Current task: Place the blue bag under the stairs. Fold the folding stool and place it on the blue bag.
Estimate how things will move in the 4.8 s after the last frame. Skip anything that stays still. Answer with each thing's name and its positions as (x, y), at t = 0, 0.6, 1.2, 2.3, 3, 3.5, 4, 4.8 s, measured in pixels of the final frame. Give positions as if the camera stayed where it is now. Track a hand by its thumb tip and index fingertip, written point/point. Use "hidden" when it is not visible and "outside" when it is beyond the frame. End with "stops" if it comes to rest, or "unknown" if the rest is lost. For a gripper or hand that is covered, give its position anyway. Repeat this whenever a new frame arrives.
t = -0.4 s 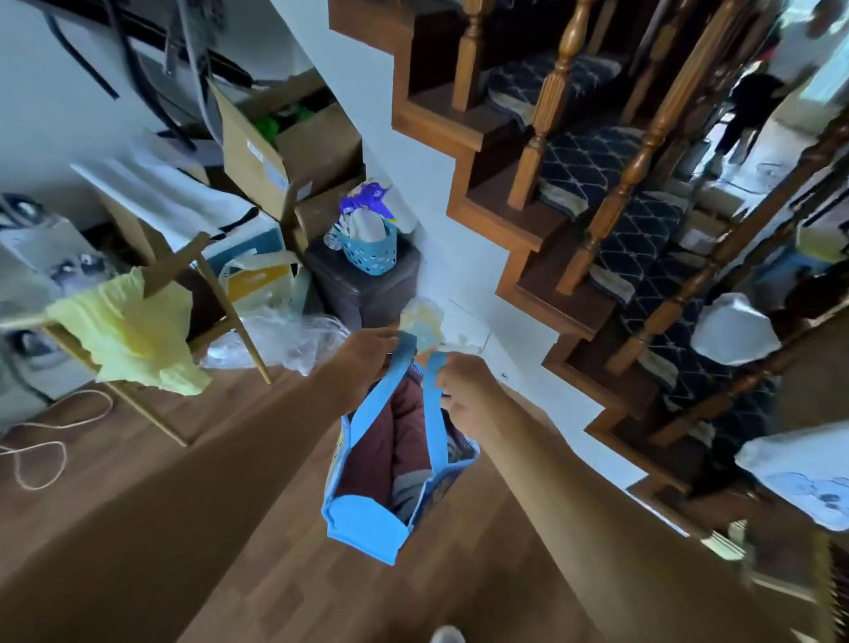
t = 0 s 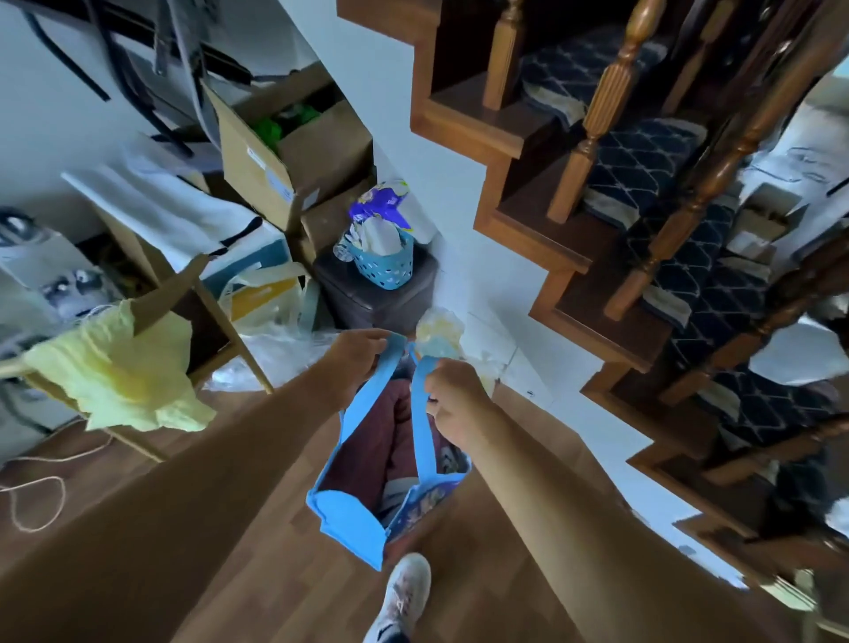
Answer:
blue tote bag with clothes: (390, 461) (375, 318) (368, 299) (375, 294) (380, 289) hidden hidden hidden
left hand: (377, 343)/(398, 340) (369, 295)/(387, 288) (370, 289)/(382, 285) (383, 295)/(394, 292) unknown
right hand: (436, 371)/(424, 368) (407, 305)/(403, 306) (392, 308)/(391, 299) (395, 303)/(389, 302) (552, 287)/(561, 283) (806, 456)/(806, 419) outside outside

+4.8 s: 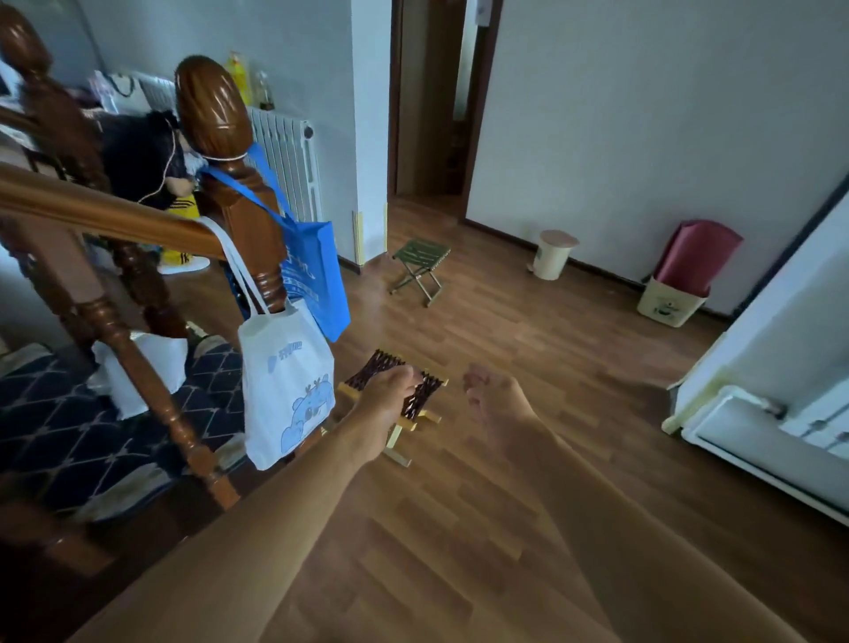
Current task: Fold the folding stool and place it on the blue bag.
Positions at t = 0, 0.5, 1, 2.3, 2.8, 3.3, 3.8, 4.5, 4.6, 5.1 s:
left hand: (411, 371)/(425, 371) (433, 317)/(440, 321) (466, 292)/(473, 292) (402, 303)/(406, 305) (396, 351)/(403, 348) (386, 381)/(376, 386) (387, 388)/(378, 396) (407, 372)/(404, 369) (410, 370)/(405, 371) (417, 377)/(388, 378)

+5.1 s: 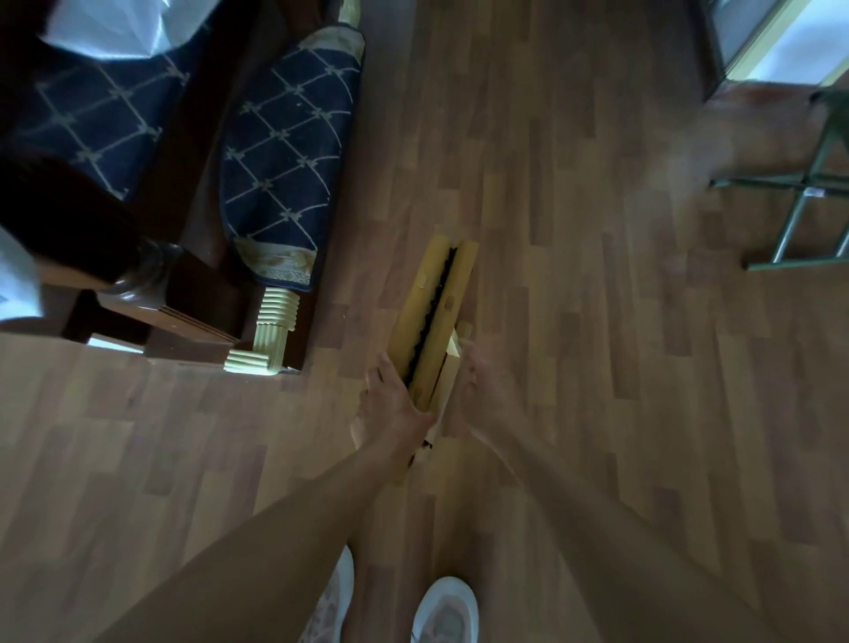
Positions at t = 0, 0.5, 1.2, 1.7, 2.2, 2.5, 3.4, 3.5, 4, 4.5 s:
wooden folding stool with dark woven seat: (428, 345) (357, 451) outside hidden hidden hidden hidden hidden outside outside
left hand: (435, 414)/(383, 349) (338, 496)/(321, 403) outside unknown
right hand: (466, 378)/(448, 340) (456, 378)/(393, 318) (29, 590)/outside unknown

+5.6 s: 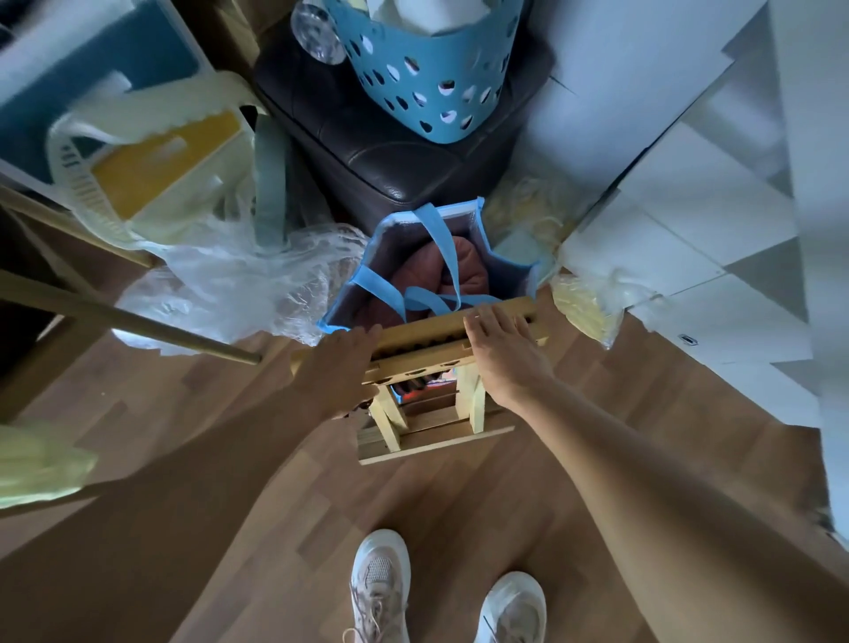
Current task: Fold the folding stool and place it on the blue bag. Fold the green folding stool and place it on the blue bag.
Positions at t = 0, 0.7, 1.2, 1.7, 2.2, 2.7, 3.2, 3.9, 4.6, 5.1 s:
wooden folding stool with dark woven seat: (424, 378) (437, 383) (630, 555) hidden hidden hidden hidden hidden hidden hidden
left hand: (381, 381)/(381, 316) (412, 375)/(403, 321) (686, 383)/(653, 264) unknown
right hand: (482, 352)/(468, 306) (510, 373)/(496, 313) (768, 376)/(764, 274) unknown

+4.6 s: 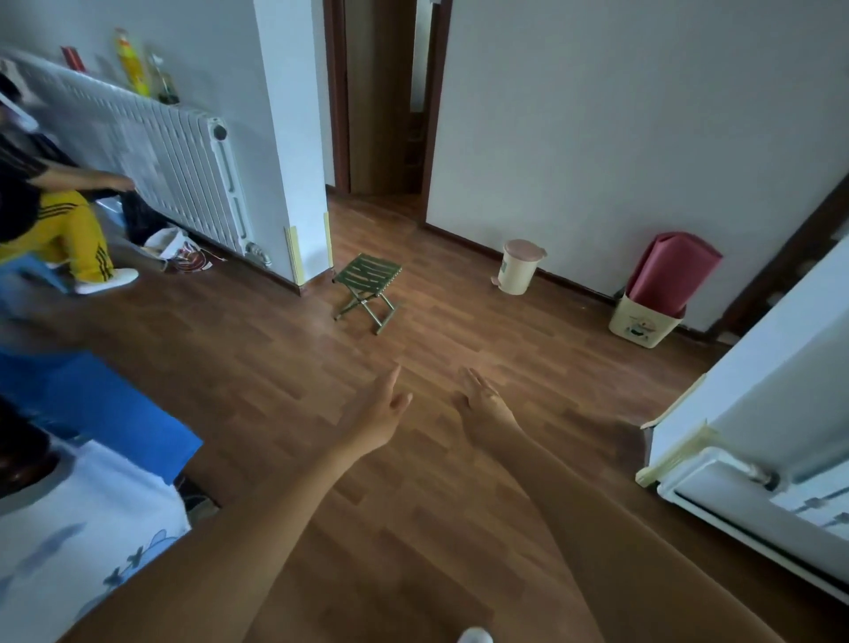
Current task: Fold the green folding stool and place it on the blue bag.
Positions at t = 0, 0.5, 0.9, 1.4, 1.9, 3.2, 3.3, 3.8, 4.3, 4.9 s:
left hand: (407, 390)/(395, 360) (462, 303)/(447, 288) (464, 270)/(450, 258) (443, 232)/(432, 226) (429, 212)/(420, 208) (379, 223)/(369, 221) (374, 227)/(365, 225) (364, 255)/(355, 252) (352, 272)/(342, 267) (370, 259)/(363, 261)
right hand: (456, 390)/(462, 363) (501, 295)/(502, 281) unknown

